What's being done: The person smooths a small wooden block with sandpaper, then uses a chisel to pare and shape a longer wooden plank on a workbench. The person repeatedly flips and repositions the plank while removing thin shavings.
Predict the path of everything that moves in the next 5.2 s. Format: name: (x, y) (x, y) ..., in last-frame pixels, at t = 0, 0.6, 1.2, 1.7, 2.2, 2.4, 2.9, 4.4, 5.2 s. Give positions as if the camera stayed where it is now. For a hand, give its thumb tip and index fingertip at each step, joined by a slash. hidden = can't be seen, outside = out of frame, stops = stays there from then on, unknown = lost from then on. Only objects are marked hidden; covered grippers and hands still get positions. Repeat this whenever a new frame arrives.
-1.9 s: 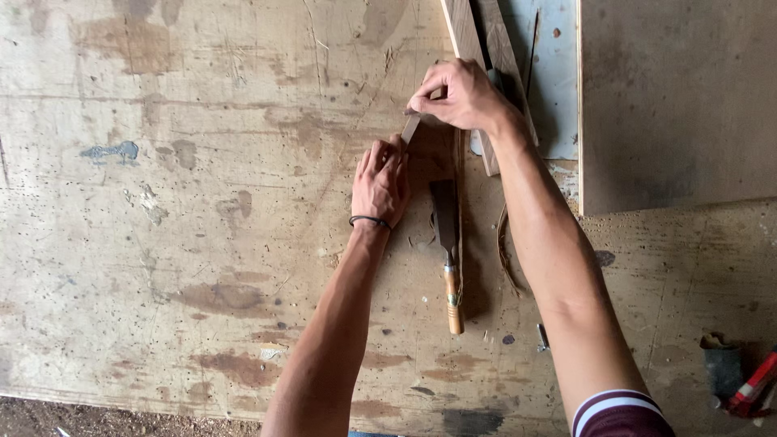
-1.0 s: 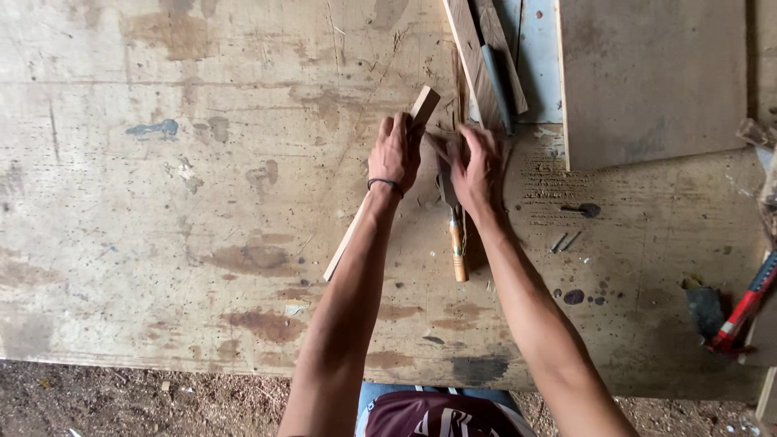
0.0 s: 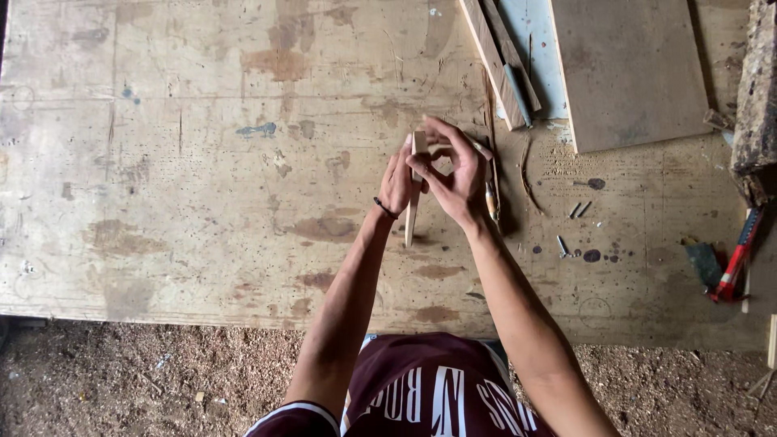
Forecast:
long narrow wooden stick: (414, 188) (410, 190) (401, 197) (388, 187) (380, 170) (387, 173) (370, 179) (399, 158) (405, 141)
left hand: (404, 143)/(432, 159) (396, 143)/(419, 162) (403, 177)/(397, 168) (386, 175)/(376, 171) (374, 163)/(376, 160) (359, 160)/(369, 160) (313, 152)/(326, 147) (398, 167)/(401, 168) (426, 197)/(422, 184)
right hand: (413, 160)/(430, 125) (414, 157)/(422, 123) (394, 191)/(402, 168) (390, 210)/(393, 201) (397, 183)/(403, 168) (389, 176)/(400, 181) (439, 227)/(445, 229) (436, 233)/(451, 212) (431, 212)/(436, 201)

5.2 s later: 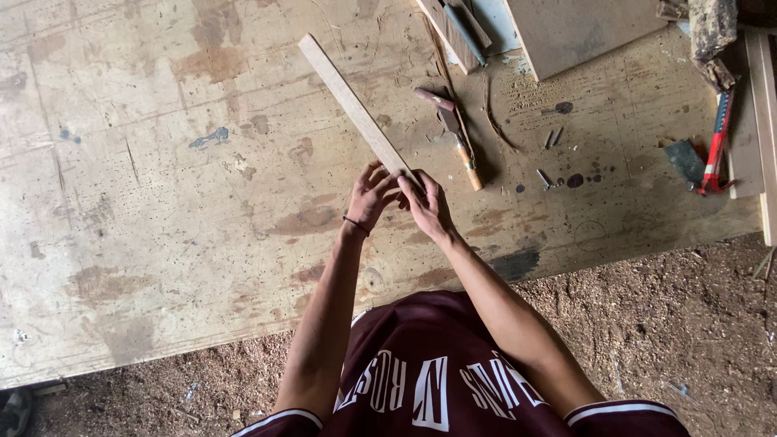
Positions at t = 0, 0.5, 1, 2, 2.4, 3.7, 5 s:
long narrow wooden stick: (362, 118) (359, 126) (358, 135) (365, 139) (359, 142) (369, 129) (345, 196)
folded dark sandpaper: (435, 98) (435, 98) (435, 98) (435, 98) (435, 98) (421, 112) (365, 211)
left hand: (394, 175)/(389, 160) (369, 147)/(382, 137) (352, 146)/(371, 137) (375, 171)/(368, 152) (384, 166)/(396, 136) (381, 111)/(378, 116) (361, 194)/(340, 166)
right hand: (407, 187)/(411, 173) (403, 195)/(416, 165) (400, 192)/(401, 183) (407, 172)/(410, 156) (437, 120)/(427, 128) (434, 133)/(440, 107) (383, 223)/(363, 200)

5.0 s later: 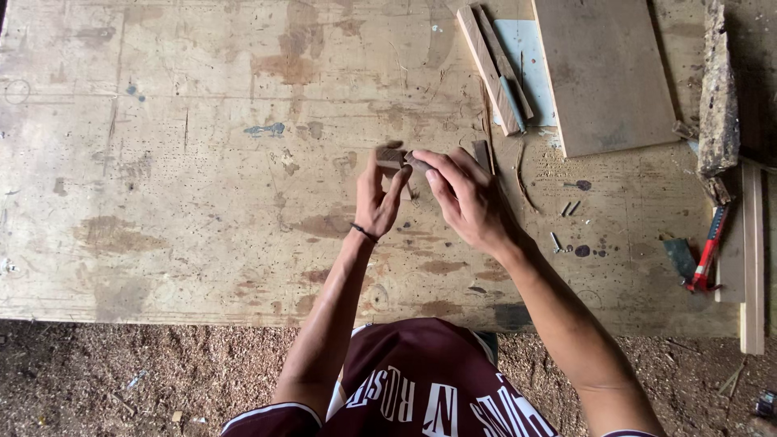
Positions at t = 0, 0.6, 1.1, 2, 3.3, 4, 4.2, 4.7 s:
long narrow wooden stick: (393, 168) (406, 164) (413, 166) (409, 165) (407, 164) (413, 175) (414, 179) (401, 161)
folded dark sandpaper: (419, 163) (425, 146) (426, 140) (427, 145) (430, 150) (429, 133) (427, 136) (421, 141)
left hand: (407, 168)/(396, 143) (410, 162)/(401, 134) (417, 164)/(410, 128) (417, 175)/(414, 136) (421, 166)/(414, 133) (425, 177)/(420, 143) (423, 175)/(416, 142) (417, 168)/(406, 134)
right hand: (431, 173)/(420, 153) (433, 164)/(427, 137) (435, 159)/(429, 142) (434, 168)/(429, 147) (438, 173)/(435, 150) (437, 153)/(435, 129) (434, 159)/(431, 132) (433, 169)/(428, 142)

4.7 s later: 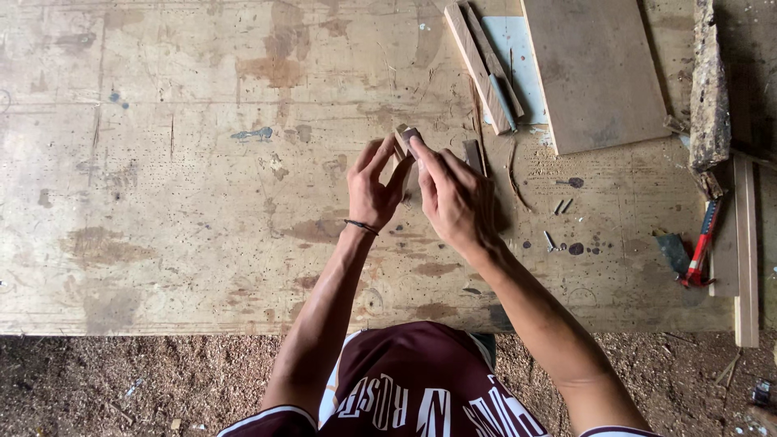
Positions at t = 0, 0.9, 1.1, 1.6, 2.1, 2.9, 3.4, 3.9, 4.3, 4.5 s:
long narrow wooden stick: (393, 160) (397, 156) (401, 181) (400, 176) (397, 166) (402, 171) (408, 186) (397, 168) (405, 183) (401, 176)
left hand: (409, 166)/(398, 133) (409, 169)/(398, 134) (415, 179)/(406, 148) (412, 175)/(404, 142) (414, 174)/(407, 141) (416, 172)/(410, 142) (416, 183)/(411, 153) (410, 178)/(402, 145) (414, 183)/(406, 152) (410, 176)/(402, 146)

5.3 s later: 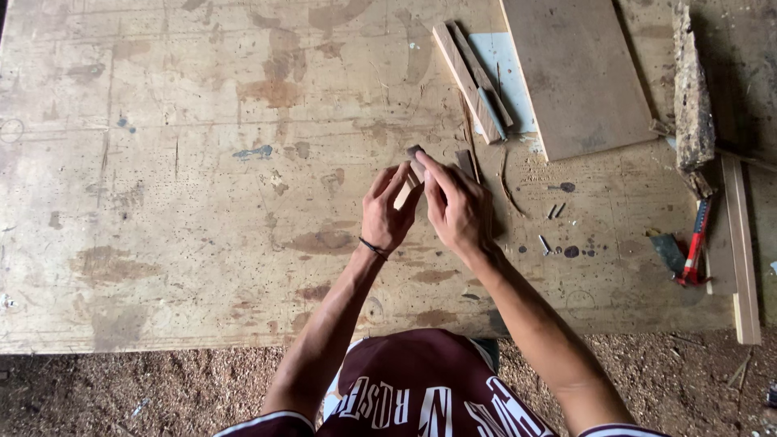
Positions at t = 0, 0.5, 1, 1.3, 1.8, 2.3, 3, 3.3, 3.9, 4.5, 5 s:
folded dark sandpaper: (416, 159) (426, 156) (427, 152) (424, 152) (425, 154) (445, 151) (426, 150) (428, 155) (427, 156) (430, 170) (430, 162)
left hand: (416, 189)/(407, 161) (419, 188)/(411, 158) (423, 193)/(417, 162) (425, 195)/(420, 164) (423, 192)/(415, 164) (417, 184)/(408, 155) (423, 187)/(415, 159) (421, 185)/(414, 158) (418, 188)/(410, 160) (416, 188)/(410, 159) (428, 199)/(422, 169)
right hand: (430, 175)/(424, 153) (438, 165)/(427, 150) (439, 155)/(427, 144) (440, 159)/(426, 150) (440, 159)/(427, 150) (459, 156)/(444, 149) (442, 157)/(428, 151) (441, 159)/(428, 150) (439, 160)/(427, 152) (443, 175)/(430, 166) (446, 168)/(432, 162)

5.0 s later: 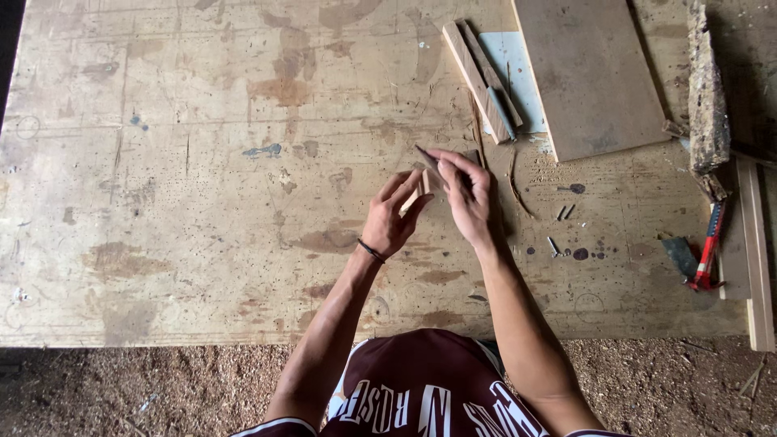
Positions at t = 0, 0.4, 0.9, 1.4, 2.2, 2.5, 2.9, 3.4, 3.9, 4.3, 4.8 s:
long narrow wooden stick: (418, 192) (419, 192) (419, 192) (415, 189) (414, 188) (410, 183) (407, 179) (404, 182) (393, 177) (394, 171) (396, 171)
folded dark sandpaper: (431, 161) (435, 162) (437, 169) (431, 165) (436, 179) (432, 174) (443, 172) (421, 163) (406, 178) (405, 166) (407, 168)
left hand: (428, 199)/(423, 169) (429, 196)/(422, 166) (427, 200)/(421, 172) (422, 195)/(416, 164) (425, 197)/(419, 168) (416, 195)/(411, 163) (406, 192)/(401, 151) (395, 185)/(395, 157) (381, 181)/(376, 162) (388, 183)/(379, 158) (388, 177)/(378, 153)
right hand: (447, 168)/(433, 161) (451, 165)/(439, 158) (458, 175)/(447, 167) (443, 166)/(432, 156) (451, 179)/(438, 169) (447, 179)/(433, 170) (458, 184)/(448, 166) (431, 171)/(423, 152) (413, 190)/(415, 179) (407, 172)/(414, 153) (411, 169)/(410, 156)

